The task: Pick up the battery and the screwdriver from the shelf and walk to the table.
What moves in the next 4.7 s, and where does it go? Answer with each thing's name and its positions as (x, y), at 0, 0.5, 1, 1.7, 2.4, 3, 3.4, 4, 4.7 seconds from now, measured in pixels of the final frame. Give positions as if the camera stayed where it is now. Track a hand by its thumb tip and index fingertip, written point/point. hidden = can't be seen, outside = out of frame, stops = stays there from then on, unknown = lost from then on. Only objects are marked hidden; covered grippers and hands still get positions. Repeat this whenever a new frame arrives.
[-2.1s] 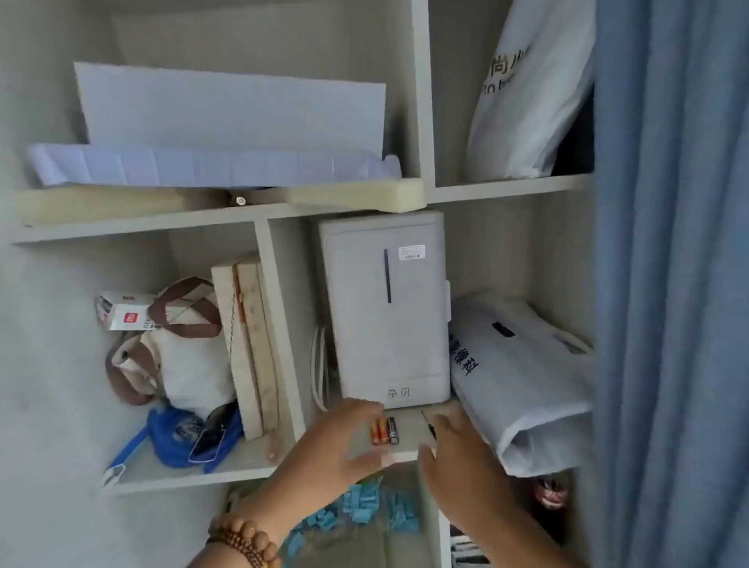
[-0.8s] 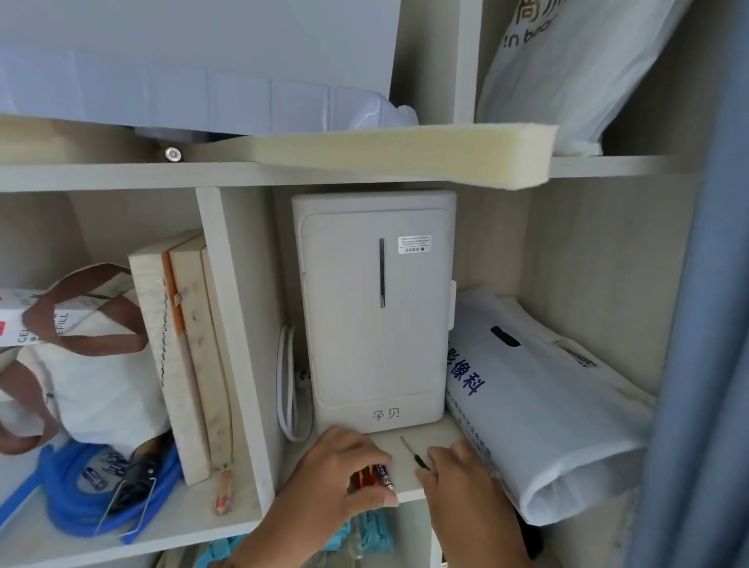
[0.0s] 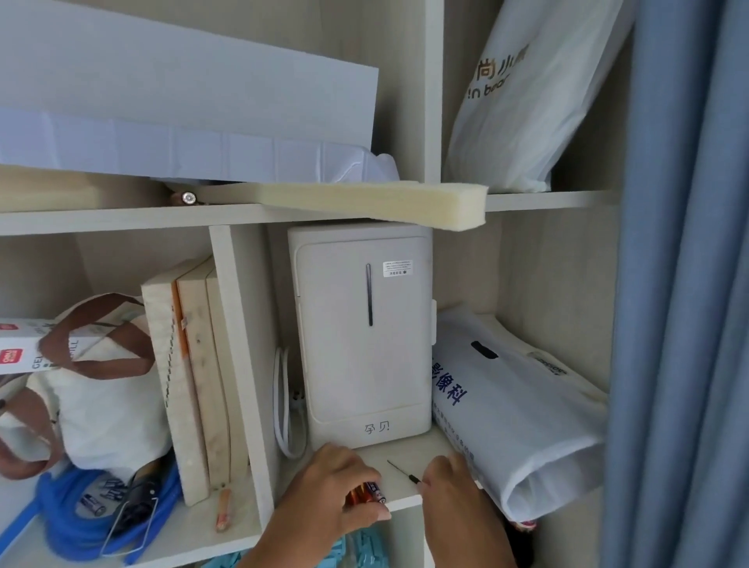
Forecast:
bunch of three orange and blue batteries: (365, 494) (359, 479) outside hidden hidden hidden hidden hidden hidden
small black screwdriver: (413, 478) (411, 454) (397, 509) hidden hidden hidden hidden hidden hidden
left hand: (394, 517)/(386, 483) (390, 502)/(385, 455) outside/(315, 525) unknown
right hand: (428, 541)/(429, 519) (414, 454)/(415, 456) (396, 507)/(396, 513) unknown

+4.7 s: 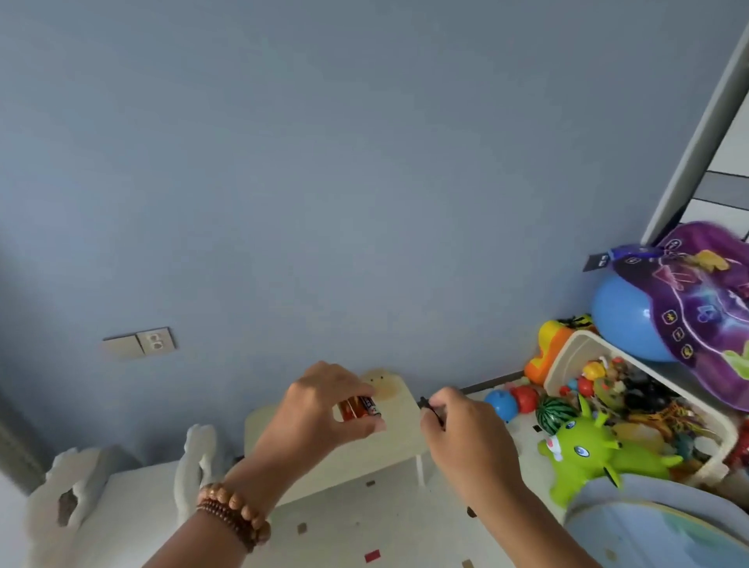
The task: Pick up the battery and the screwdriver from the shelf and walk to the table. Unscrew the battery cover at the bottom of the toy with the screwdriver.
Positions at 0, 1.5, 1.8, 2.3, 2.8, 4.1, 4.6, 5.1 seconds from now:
bunch of three orange and blue batteries: (358, 408) (364, 419) stops
small black screwdriver: (426, 405) (388, 415) (387, 415) (386, 412) (387, 413) (384, 410) (385, 413) (405, 419)
white toy airplane: (358, 393) (358, 393) (358, 393) (358, 393) (358, 393) (361, 393) (367, 392) (389, 426)
left hand: (383, 423)/(376, 393) (372, 424)/(368, 417) (374, 426)/(370, 419) (374, 427)/(369, 419) (374, 429)/(371, 419) (366, 401)/(359, 377) (374, 402)/(369, 383) (391, 435)/(393, 416)
right hand: (428, 405)/(431, 401) (389, 419)/(389, 420) (387, 421)/(388, 417) (387, 413)/(388, 410) (385, 413)/(387, 412) (382, 415)/(386, 415) (384, 412)/(386, 411) (404, 416)/(408, 419)

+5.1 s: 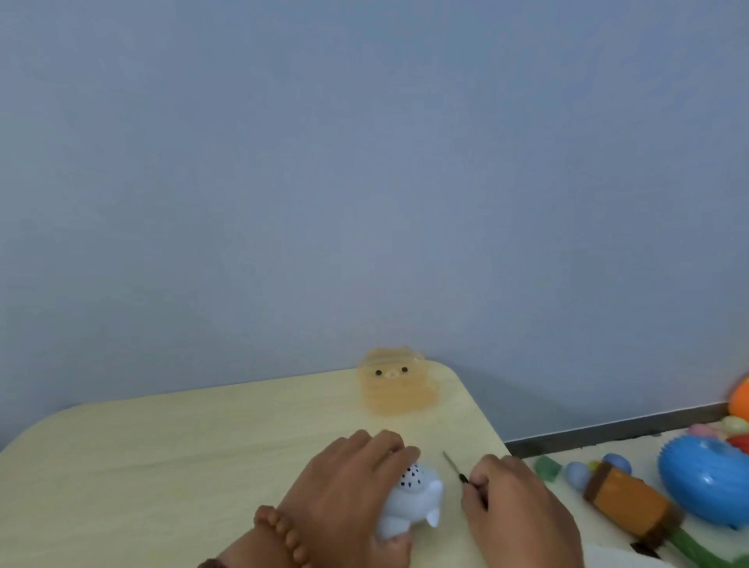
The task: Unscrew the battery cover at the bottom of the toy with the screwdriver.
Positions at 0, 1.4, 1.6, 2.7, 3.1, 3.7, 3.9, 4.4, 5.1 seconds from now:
small black screwdriver: (463, 479) (450, 473) (442, 470) (466, 470) (464, 476) (456, 486) (444, 478) (442, 474) (446, 470)
white toy airplane: (405, 498) (408, 517) stops
left hand: (409, 540)/(422, 463) outside/(425, 467) (423, 563)/(419, 466) (433, 551)/(414, 457) (436, 553)/(415, 458) (437, 559)/(415, 461) stops
right hand: (460, 469)/(474, 479) (453, 466)/(467, 500) (438, 536)/(427, 485) (475, 480)/(477, 490) (476, 469)/(471, 484) (462, 472)/(455, 486) (456, 454)/(448, 471) (429, 451)/(463, 467) (421, 478)/(452, 476)

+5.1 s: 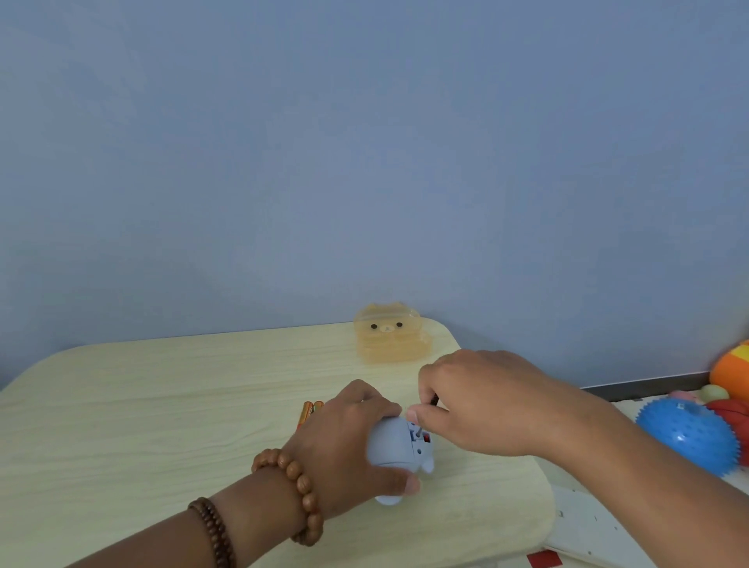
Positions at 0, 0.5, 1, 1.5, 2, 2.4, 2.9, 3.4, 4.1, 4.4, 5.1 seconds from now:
small black screwdriver: (433, 403) (435, 399) (429, 404) (423, 431) (441, 407) (437, 415) (432, 426) (469, 402) (457, 427) (466, 441) hidden
white toy airplane: (394, 447) (394, 448) (397, 448) (398, 449) (400, 448) (398, 447) (402, 447) (401, 447) (396, 447) (396, 449) (410, 440)
white battery cover: (390, 442) (389, 443) (391, 443) (392, 444) (395, 443) (394, 440) (397, 441) (397, 440) (389, 442) (389, 444) (406, 434)
left hand: (423, 482)/(409, 409) (422, 483)/(407, 403) (424, 479)/(408, 401) (425, 480)/(410, 412) (430, 480)/(411, 400) (429, 477)/(410, 401) (433, 477)/(409, 399) (433, 477)/(409, 399) (427, 477)/(405, 398) (427, 479)/(405, 399) (431, 435)/(408, 419)
right hand: (409, 407)/(438, 409) (417, 408)/(427, 394) (421, 403)/(415, 413) (402, 409)/(449, 408) (418, 414)/(437, 399) (413, 411)/(449, 408) (427, 395)/(475, 412) (463, 402)/(480, 422) (450, 422)/(468, 433) (446, 443)/(437, 396) (413, 495)/(399, 440)

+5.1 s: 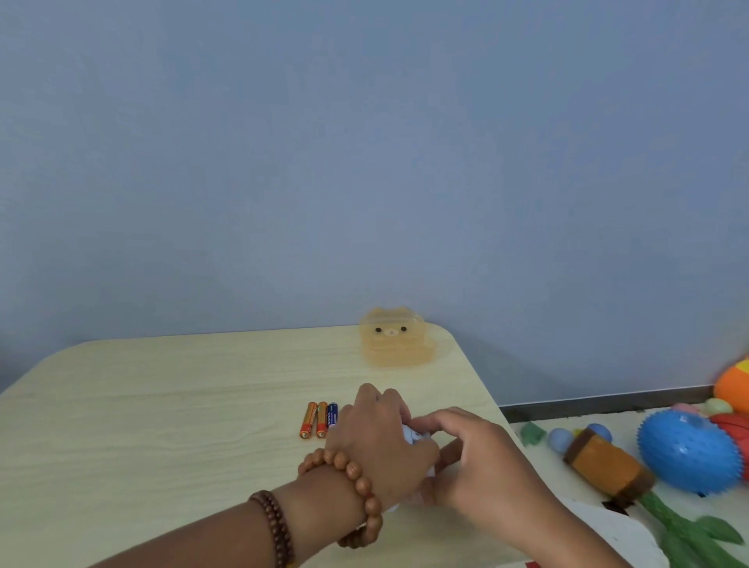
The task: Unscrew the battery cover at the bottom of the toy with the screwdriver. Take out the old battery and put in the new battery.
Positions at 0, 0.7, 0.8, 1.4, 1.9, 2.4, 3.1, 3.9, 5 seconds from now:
white toy airplane: (413, 443) (409, 475) (409, 473) (410, 461) (393, 459) (395, 459) (394, 460) (404, 470) (398, 467)
white battery cover: (410, 436) (408, 440) (408, 441) (407, 446) (343, 378) hidden hidden (258, 436) (258, 436)
left hand: (434, 438)/(412, 421) (430, 426)/(411, 425) (432, 424)/(412, 422) (446, 466)/(416, 416) (380, 370)/(346, 351) (303, 390)/(269, 391) (339, 369)/(316, 369) (421, 427)/(416, 412) (412, 412)/(404, 421)

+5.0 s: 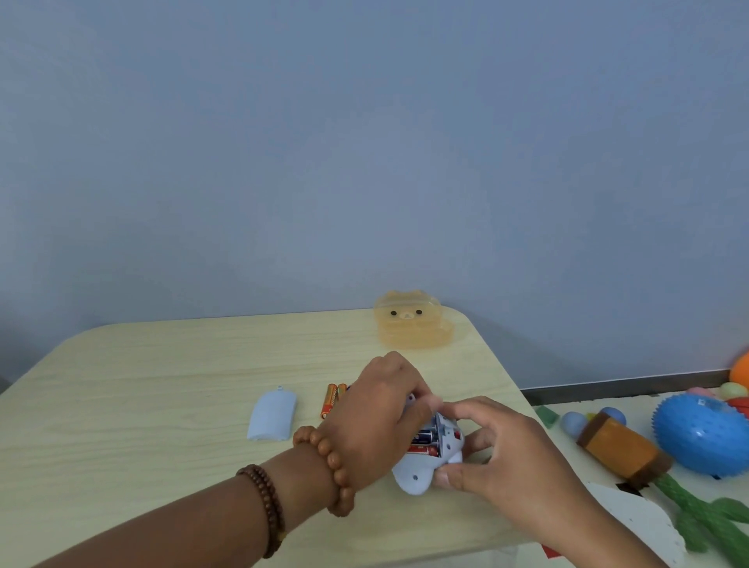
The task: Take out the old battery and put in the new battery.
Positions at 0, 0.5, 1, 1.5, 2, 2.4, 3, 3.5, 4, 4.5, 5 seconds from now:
white toy airplane: (424, 447) (412, 436) (413, 435) (414, 434) (414, 435) (412, 438) (420, 442) (413, 443) (413, 451) (422, 467) (424, 454)
red battery: hidden (384, 319) (391, 326) (398, 334) (405, 342) (383, 342) stops
dark blue battery: (426, 437) (410, 432) (411, 432) (412, 432) (412, 433) (410, 435) (418, 440) (419, 443) (420, 446) (421, 449) (422, 322)
left hand: (438, 393)/(429, 401) (388, 324)/(390, 316) (410, 345)/(399, 321) (396, 350)/(392, 335) (410, 344)/(420, 321) (387, 347)/(389, 338) (435, 494)/(422, 392) (427, 508)/(429, 427) (426, 515)/(426, 423) (426, 517)/(411, 440) (424, 509)/(412, 417)

